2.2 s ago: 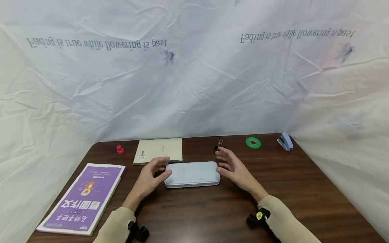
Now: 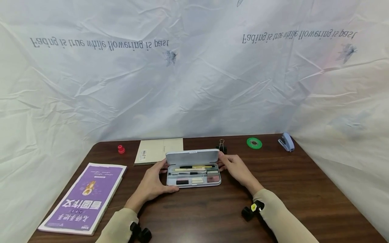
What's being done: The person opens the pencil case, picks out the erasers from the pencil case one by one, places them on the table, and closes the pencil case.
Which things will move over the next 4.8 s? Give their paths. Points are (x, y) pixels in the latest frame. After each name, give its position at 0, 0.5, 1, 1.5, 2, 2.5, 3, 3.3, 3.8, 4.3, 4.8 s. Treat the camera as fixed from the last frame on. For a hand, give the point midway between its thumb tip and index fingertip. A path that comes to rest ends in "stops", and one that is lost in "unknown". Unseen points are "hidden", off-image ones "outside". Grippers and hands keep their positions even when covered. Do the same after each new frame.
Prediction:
blue-gray eraser: hidden (212, 169) (212, 169) (212, 169) (210, 170) (211, 167) (227, 157) (247, 153) (260, 157) (258, 161) (257, 163)
right hand: (218, 158) (217, 158) (219, 157) (216, 160) (211, 170) (212, 168) (229, 157) (249, 154) (263, 157) (261, 163) (260, 164)

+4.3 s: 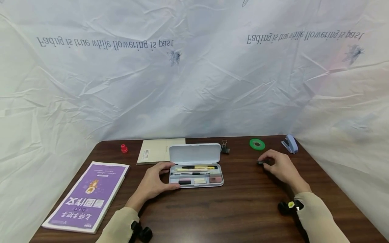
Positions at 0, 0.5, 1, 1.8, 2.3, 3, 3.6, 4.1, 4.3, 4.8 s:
pale yellow eraser: (215, 175) (215, 175) (215, 175) (215, 175) (215, 175) (215, 175) (213, 173) (214, 167) (217, 164) (236, 157)
right hand: (264, 165) (263, 165) (258, 151) (224, 153) (216, 166) (214, 173) (213, 174) (215, 170) (216, 166) (236, 159)

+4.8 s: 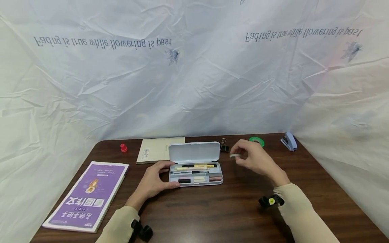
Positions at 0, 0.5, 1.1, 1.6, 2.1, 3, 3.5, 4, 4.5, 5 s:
pale yellow eraser: (235, 155) (262, 160) (265, 170) stops
gray eraser: (215, 175) (215, 175) (215, 175) (215, 175) (215, 175) (215, 175) (212, 175) (212, 174) (215, 171) (242, 156)
right hand: (235, 157) (265, 163) (267, 172) (267, 173) (251, 159) (214, 172) (214, 178) (213, 176) (215, 170) (243, 157)

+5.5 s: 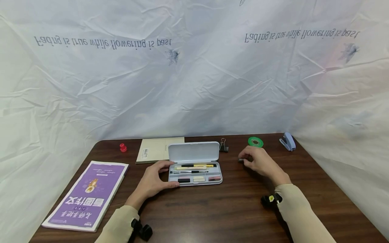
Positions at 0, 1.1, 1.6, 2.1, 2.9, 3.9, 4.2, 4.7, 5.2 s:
pink eraser: (215, 178) (215, 178) (215, 178) (212, 178) (222, 163) (247, 167) (246, 169) (245, 173) (247, 173)
right hand: (244, 161) (229, 157) (215, 175) (213, 182) (222, 166) (249, 169) (248, 172) (247, 175) (234, 164)

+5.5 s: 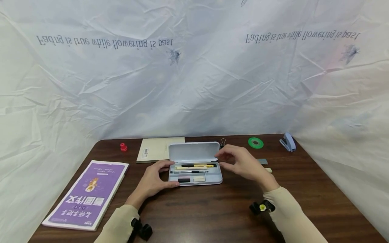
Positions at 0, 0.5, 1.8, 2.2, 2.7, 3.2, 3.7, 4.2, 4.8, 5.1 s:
white eraser: (199, 178) (199, 178) (197, 178) (198, 174) (213, 166) (253, 159) (269, 178) (269, 182) stops
right hand: (219, 163) (198, 167) (196, 180) (197, 177) (212, 168) (254, 162) (270, 181) (268, 185) (264, 173) (246, 163)

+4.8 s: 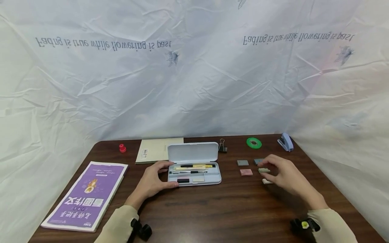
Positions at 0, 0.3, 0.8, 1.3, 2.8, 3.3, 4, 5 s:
white eraser: (198, 179) (198, 179) (198, 179) (198, 179) (197, 172) (222, 161) (267, 176) (272, 190)
right hand: (262, 173) (245, 163) (211, 163) (197, 178) (197, 174) (223, 164) (270, 180) (274, 194)

